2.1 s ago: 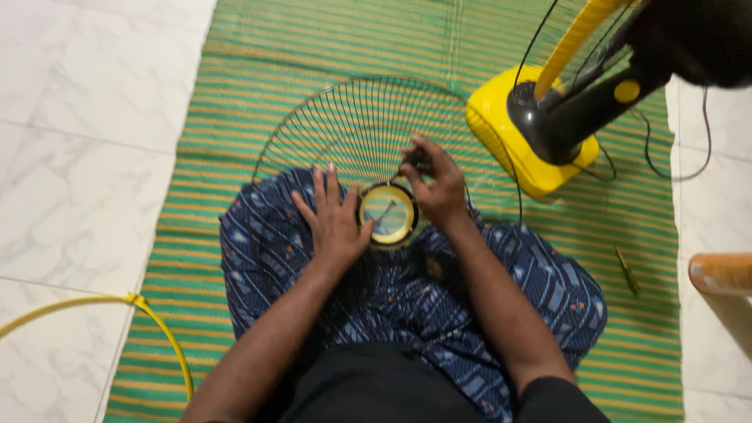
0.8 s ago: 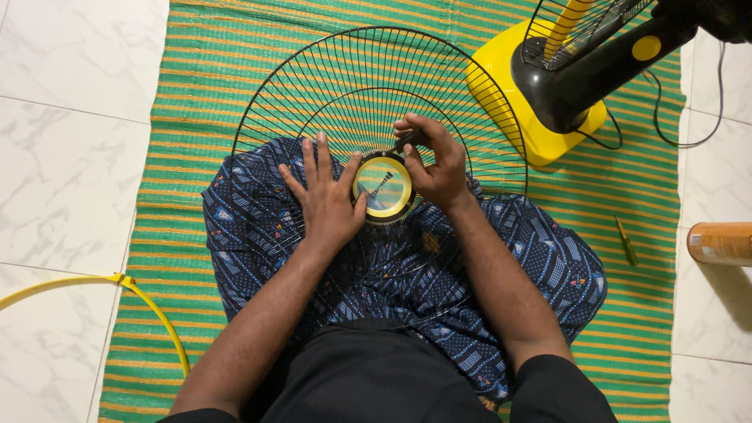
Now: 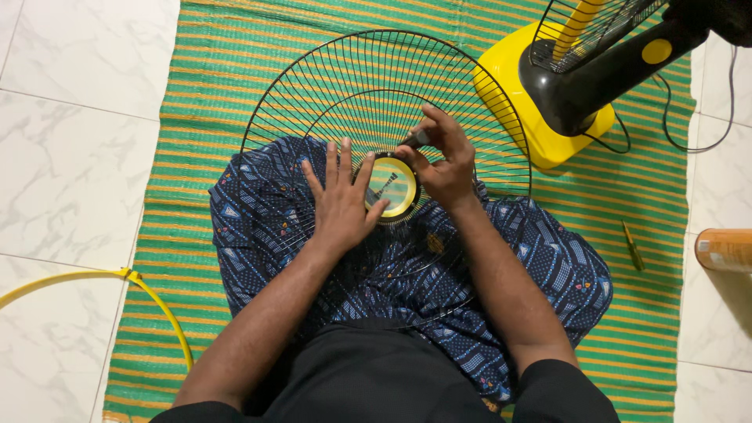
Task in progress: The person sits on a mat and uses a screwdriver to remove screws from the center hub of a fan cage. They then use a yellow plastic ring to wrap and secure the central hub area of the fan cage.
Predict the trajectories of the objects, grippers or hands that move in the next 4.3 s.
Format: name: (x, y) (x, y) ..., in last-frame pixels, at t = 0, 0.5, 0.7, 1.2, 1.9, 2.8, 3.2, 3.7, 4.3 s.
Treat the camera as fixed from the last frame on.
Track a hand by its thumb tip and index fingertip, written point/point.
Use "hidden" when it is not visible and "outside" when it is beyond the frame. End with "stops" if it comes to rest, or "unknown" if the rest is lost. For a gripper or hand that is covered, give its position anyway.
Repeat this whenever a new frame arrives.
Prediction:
black-handled screwdriver: (412, 141) (410, 141) (409, 144) (402, 146) (400, 148) (403, 145) (400, 140) (371, 177) (355, 193)
left hand: (386, 202)/(369, 154) (391, 210)/(371, 153) (390, 209)/(371, 154) (390, 209)/(370, 154) (388, 208)/(369, 155) (387, 205)/(370, 153) (386, 198)/(359, 145) (392, 215)/(391, 175) (381, 204)/(372, 168)
right hand: (398, 152)/(423, 108) (405, 147)/(406, 123) (397, 150)/(409, 128) (397, 156)/(400, 131) (397, 154)/(394, 128) (395, 157)/(403, 115) (391, 152)/(390, 133) (380, 193)/(370, 177) (356, 210)/(362, 192)

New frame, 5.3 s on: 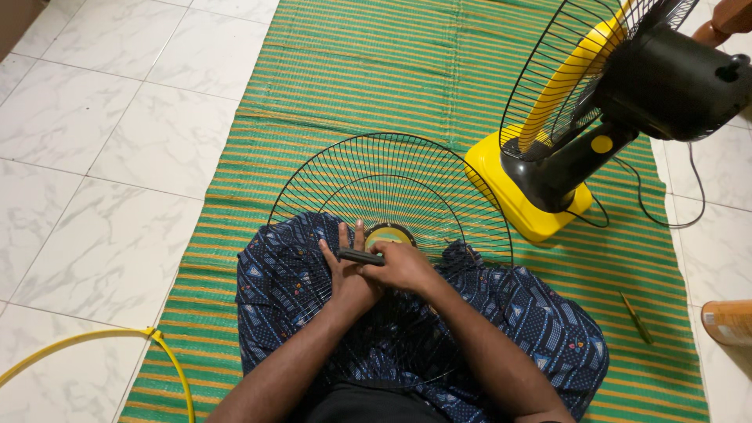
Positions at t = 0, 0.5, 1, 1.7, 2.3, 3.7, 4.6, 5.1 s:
black-handled screwdriver: (364, 257) (368, 253) (369, 249) (369, 252) (378, 222) (352, 225) (364, 232) (380, 240)
left hand: (387, 270)/(376, 245) (386, 268)/(377, 245) (390, 273)/(380, 247) (393, 274)/(378, 248) (380, 253)/(373, 229) (345, 230)/(334, 217) (362, 241)/(352, 228) (384, 250)/(371, 228)
right hand: (364, 272)/(372, 260) (364, 273)/(369, 265) (371, 268)/(379, 263) (368, 270)/(377, 266) (382, 240)/(377, 229) (394, 229)/(398, 225) (388, 234)/(389, 215) (383, 240)/(384, 225)

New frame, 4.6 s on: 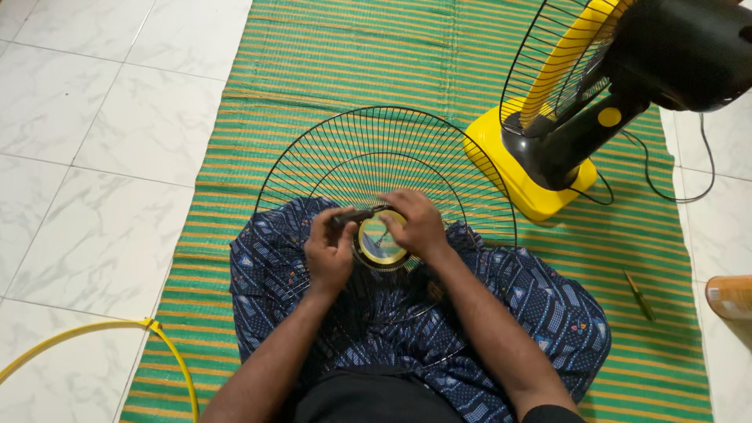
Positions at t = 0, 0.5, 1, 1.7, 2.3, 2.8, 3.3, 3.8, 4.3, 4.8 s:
black-handled screwdriver: (355, 216) (371, 225) (404, 212) (436, 192) (422, 195) (420, 195) (415, 193) (410, 193) stops
left hand: (353, 226)/(342, 212) (375, 234)/(361, 212) (376, 221)/(382, 194) (399, 244)/(385, 192) (402, 239)/(385, 192) (404, 239)/(386, 192) (403, 238)/(386, 192) (403, 235)/(385, 194) (401, 230)/(387, 196) (399, 229)/(390, 197)
right hand: (380, 217)/(380, 198) (374, 224)/(374, 209) (399, 206)/(403, 191) (418, 199)/(434, 179) (406, 201)/(420, 179) (403, 202)/(416, 181) (401, 200)/(409, 181) (401, 202)/(427, 173) (398, 200)/(416, 183) (399, 203)/(413, 185)

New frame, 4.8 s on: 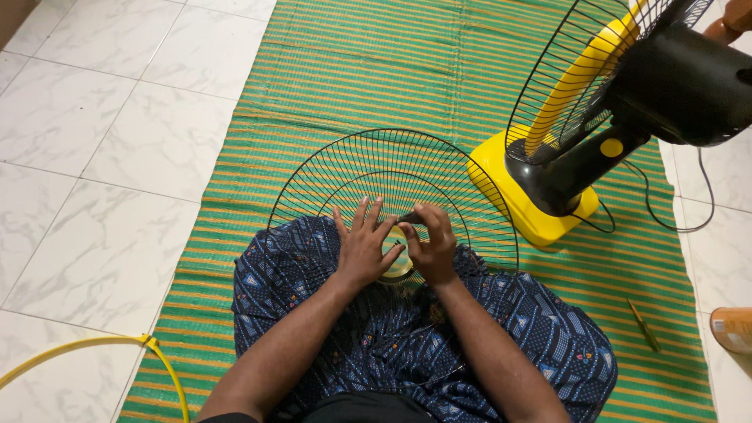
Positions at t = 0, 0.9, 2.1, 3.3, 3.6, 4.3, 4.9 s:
left hand: (402, 248)/(394, 217) (394, 236)/(395, 219) stops
right hand: (403, 223)/(417, 206) (399, 229)/(412, 211) (416, 219)/(429, 193) (409, 219)/(412, 201) (400, 223)/(407, 211) stops

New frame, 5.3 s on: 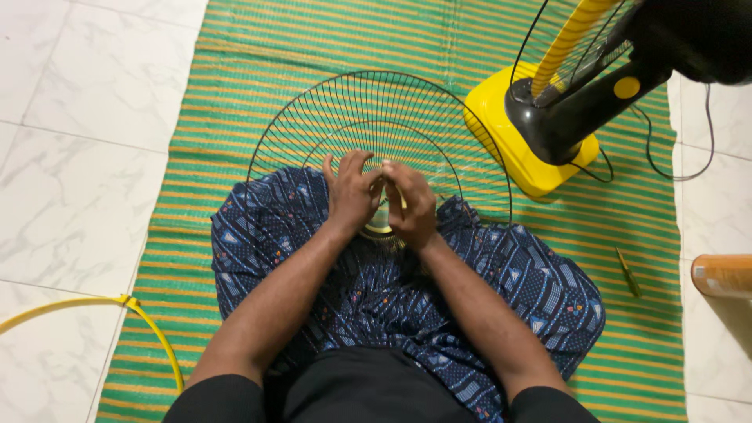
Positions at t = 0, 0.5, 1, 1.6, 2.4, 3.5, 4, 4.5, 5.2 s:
black wire fan grille with yellow hub: (380, 209) (375, 213) (376, 217) (387, 209) (363, 203) stops
black-handled screwdriver: (389, 179) (385, 178) (387, 177) (419, 173) (415, 163) (389, 190) (387, 193) (385, 181) (408, 163)
left hand: (382, 184)/(385, 174) (379, 184)/(377, 176) (378, 186)/(380, 182) (387, 181)/(390, 178) (377, 152)/(374, 149) (142, 212)/(140, 212) (147, 212)/(144, 211) (66, 338)/(56, 338) (317, 176)/(314, 171)
right hand: (385, 182)/(385, 168) (387, 181)/(384, 163) (389, 180)/(385, 152) (426, 167)/(435, 143) (404, 164)/(413, 139) (386, 189)/(385, 168) (387, 189)/(384, 168) (389, 171)/(390, 155) (407, 152)/(415, 133)

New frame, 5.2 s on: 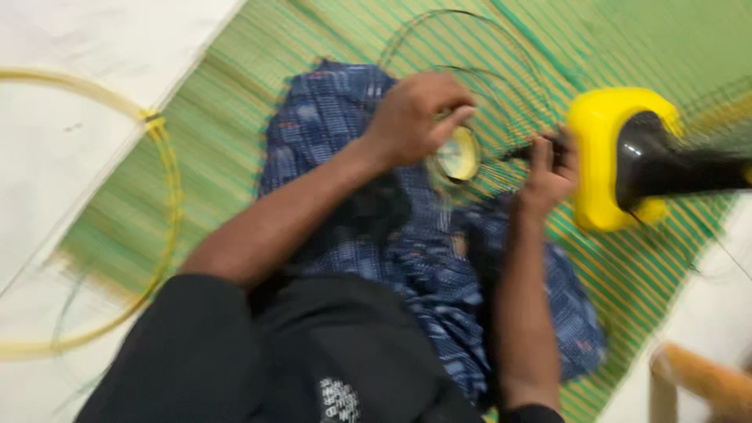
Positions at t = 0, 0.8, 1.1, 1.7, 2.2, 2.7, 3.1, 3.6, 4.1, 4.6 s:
black wire fan grille with yellow hub: (456, 154) (491, 147) (494, 142) (489, 147) (495, 131) stops
black-handled screwdriver: (531, 150) (530, 146) (571, 133) (560, 153) (540, 152) (525, 152) (524, 152) (523, 145) stops
left hand: (463, 116)/(463, 108) (459, 150)/(482, 120) (474, 161)/(505, 123) (460, 167)/(467, 152) (470, 162)/(483, 140) (472, 163)/(479, 149) stops
right hand: (539, 140)/(561, 126) (523, 142)/(552, 134) (558, 134)/(587, 125) (554, 150)/(573, 143) (529, 149)/(547, 140) (515, 151)/(533, 142) (514, 151)/(532, 141) (508, 149)/(530, 131) (506, 156)/(520, 143) (513, 153)/(536, 130)

